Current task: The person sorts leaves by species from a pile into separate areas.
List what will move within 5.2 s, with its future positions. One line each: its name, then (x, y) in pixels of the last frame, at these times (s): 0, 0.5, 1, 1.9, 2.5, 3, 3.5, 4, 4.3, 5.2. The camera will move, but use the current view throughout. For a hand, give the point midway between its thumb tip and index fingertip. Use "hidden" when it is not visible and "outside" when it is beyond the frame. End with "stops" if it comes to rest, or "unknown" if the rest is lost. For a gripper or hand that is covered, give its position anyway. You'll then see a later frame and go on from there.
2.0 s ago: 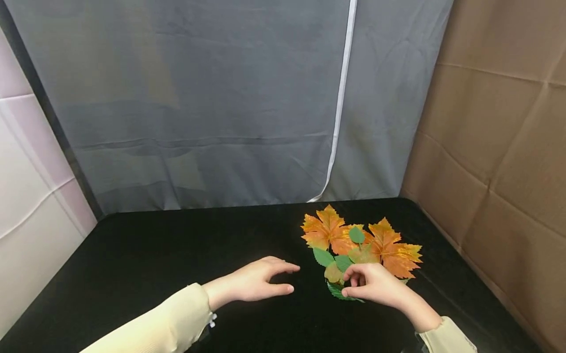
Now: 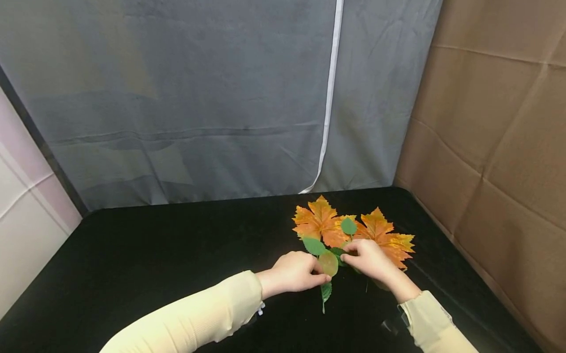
small green leaf: (326, 289) (318, 284) (305, 278) (252, 256) (220, 238) (195, 222) (190, 218) (199, 220) stops
left hand: (312, 281) (307, 282) (296, 271) (241, 249) (209, 234) (182, 217) (177, 215) (185, 218) stops

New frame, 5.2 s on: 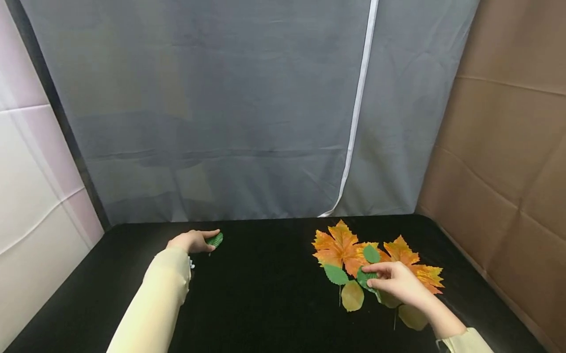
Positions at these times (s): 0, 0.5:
small green leaf: (366, 278) (352, 257)
right hand: (351, 274) (336, 254)

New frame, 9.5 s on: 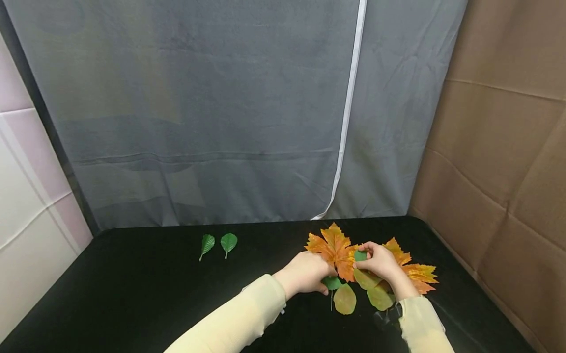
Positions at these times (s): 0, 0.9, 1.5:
small green leaf: (333, 282) (335, 277) (328, 269)
left hand: (318, 285) (315, 280) (312, 267)
right hand: (343, 257) (347, 257) (353, 247)

